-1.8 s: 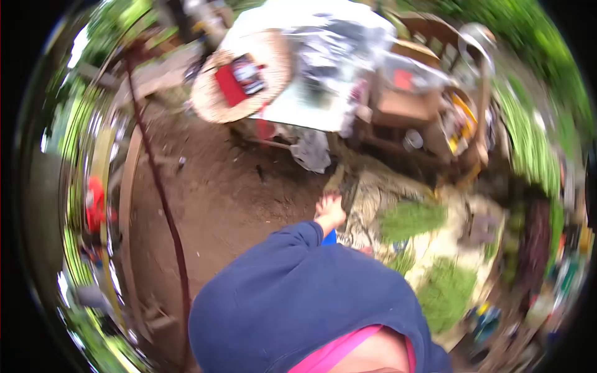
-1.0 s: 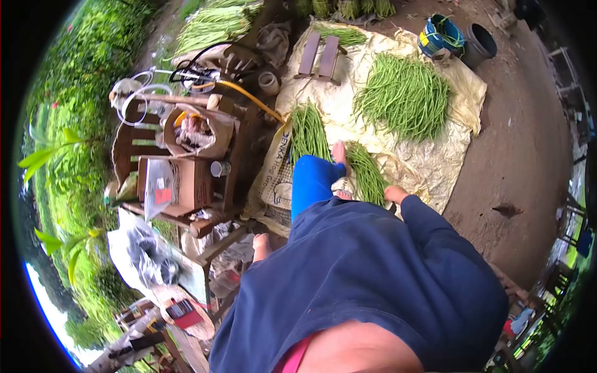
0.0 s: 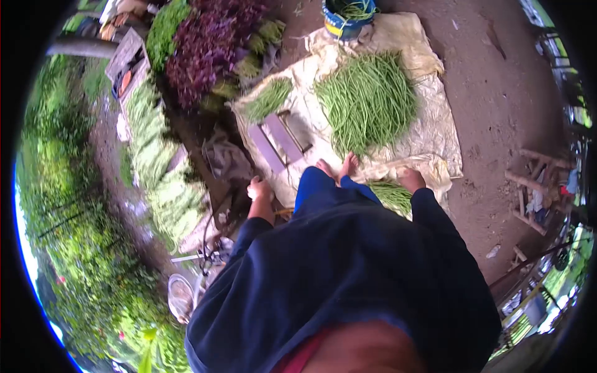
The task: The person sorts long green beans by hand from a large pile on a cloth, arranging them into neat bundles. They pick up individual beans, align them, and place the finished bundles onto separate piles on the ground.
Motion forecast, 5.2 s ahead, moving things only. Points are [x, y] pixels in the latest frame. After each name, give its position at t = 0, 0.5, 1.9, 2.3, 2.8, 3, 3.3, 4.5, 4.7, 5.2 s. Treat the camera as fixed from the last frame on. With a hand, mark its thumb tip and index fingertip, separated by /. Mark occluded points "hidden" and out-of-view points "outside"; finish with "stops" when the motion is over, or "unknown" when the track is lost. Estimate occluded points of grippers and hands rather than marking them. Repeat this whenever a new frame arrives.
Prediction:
left hand: [264, 181]/[258, 176] [323, 105]/[326, 97] [343, 84]/[343, 79] [336, 72]/[345, 67] [315, 108]/[316, 108] [310, 113]/[311, 114] [312, 117]/[314, 117] [337, 94]/[337, 95] [341, 94]/[343, 95] [318, 99]/[320, 99]
right hand: [397, 179]/[404, 172] [363, 137]/[369, 139] [364, 79]/[368, 78] [358, 76]/[362, 70] [355, 70]/[354, 69] [360, 49]/[361, 49] [342, 47]/[348, 44] [338, 104]/[341, 103] [336, 104]/[337, 103] [356, 54]/[358, 51]

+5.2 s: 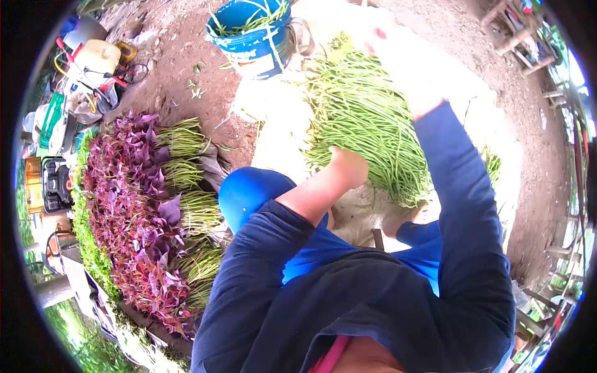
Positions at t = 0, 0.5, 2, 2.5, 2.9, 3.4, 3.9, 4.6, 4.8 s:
bunch of long green beans: hidden hidden hidden hidden hidden [369, 132] [376, 111] [513, 140] [485, 127]
left hand: [354, 175]/[352, 171] [346, 130]/[342, 127] [342, 60]/[343, 59] [257, 221]/[257, 215] [247, 145]/[244, 131] [369, 177]/[366, 174] [374, 117]/[373, 109] [387, 125]/[379, 108] [431, 109]/[423, 89]
right hand: [364, 34]/[360, 28] [363, 111]/[369, 101] [387, 140]/[391, 128] [367, 142]/[368, 119] [366, 146]/[363, 139] [370, 138]/[367, 127] [383, 126]/[381, 113] [516, 136]/[515, 115] [482, 133]/[480, 116]

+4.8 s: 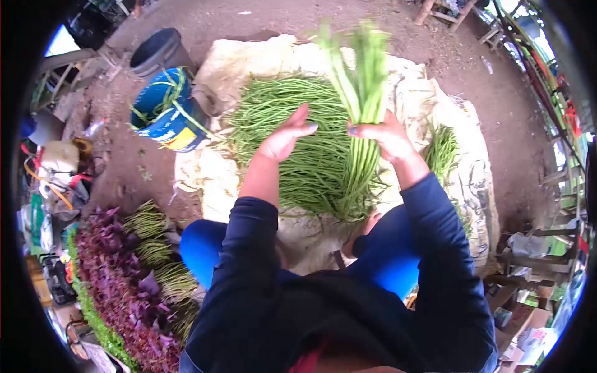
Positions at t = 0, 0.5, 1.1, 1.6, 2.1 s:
bunch of long green beans: [364, 121] [282, 150] [285, 150] [292, 160] [292, 160]
left hand: [309, 130]/[306, 110] [291, 120]/[280, 88] [300, 128]/[289, 99] [304, 123]/[303, 103] [300, 121]/[301, 96]
right hand: [359, 130]/[355, 112] [279, 169]/[273, 145] [303, 110]/[305, 107] [315, 88]/[319, 84] [304, 93]/[305, 91]

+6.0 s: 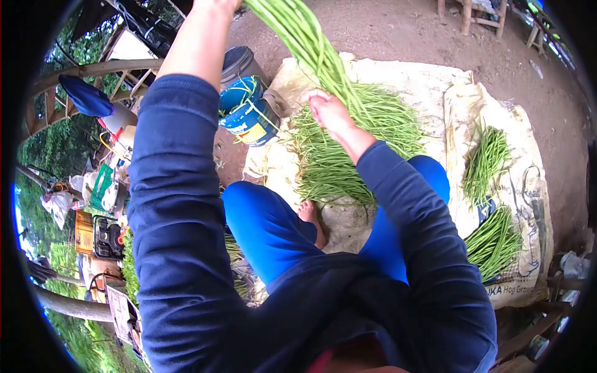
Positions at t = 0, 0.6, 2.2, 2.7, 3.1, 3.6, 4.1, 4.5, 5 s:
bunch of long green beans: [303, 37] [195, 95] hidden hidden hidden [280, 116] [317, 150] [320, 137] [349, 121]
left hand: outside [165, 34]/[174, 2] unknown
right hand: [309, 103]/[301, 103] [291, 128]/[292, 123] unknown

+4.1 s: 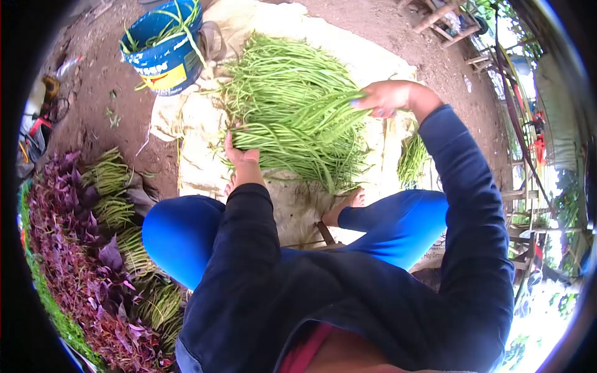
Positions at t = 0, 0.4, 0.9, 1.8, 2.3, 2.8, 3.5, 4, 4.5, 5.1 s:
bunch of long green beans: [303, 126] [318, 111] [380, 112] [405, 209] [409, 236] [427, 222] stops
bunch of long green beans: hidden hidden [282, 156] [273, 160] [268, 161] [275, 156] [307, 152] [349, 106] [385, 121] [426, 153]
left hand: [227, 132]/[233, 126] [225, 130]/[232, 123] [236, 126]/[246, 118] unknown
right hand: [355, 104]/[366, 116] [371, 95]/[379, 99] [441, 114]/[443, 115] unknown

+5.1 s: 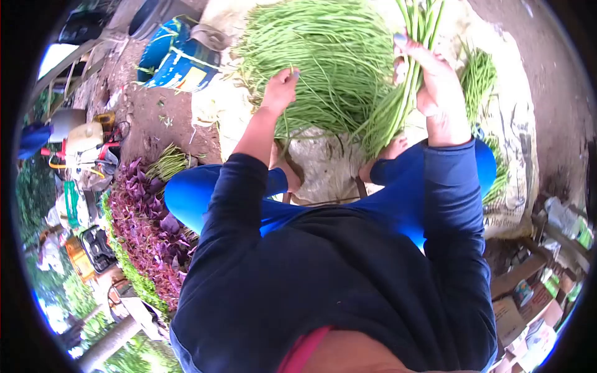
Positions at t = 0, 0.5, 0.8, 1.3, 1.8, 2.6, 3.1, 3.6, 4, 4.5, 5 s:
bunch of long green beans: [407, 84] [451, 81] [460, 82] [388, 66] [353, 66] [369, 64] [321, 65] [316, 55] [301, 70] [304, 70] [346, 62]
single long green bean: hidden hidden [359, 116] [330, 73] [292, 87] hidden hidden hidden hidden hidden hidden
left hand: [295, 76]/[294, 74] [359, 130]/[362, 127] [364, 112]/[363, 108] [337, 60]/[340, 61] [289, 93]/[302, 72] [171, 40]/[188, 35] [293, 36]/[303, 34] [207, 26]/[228, 28] [226, 20]/[256, 23] [181, 34]/[195, 25] [209, 43]/[213, 42]
right hand: [404, 44]/[397, 37] [451, 51]/[446, 45] [455, 58]/[456, 49] [376, 37]/[380, 28] [337, 22]/[348, 14] [360, 28]/[364, 20] [303, 46]/[303, 34] [304, 72]/[306, 59] [300, 92]/[297, 80] [319, 96]/[318, 90] [328, 37]/[328, 43]

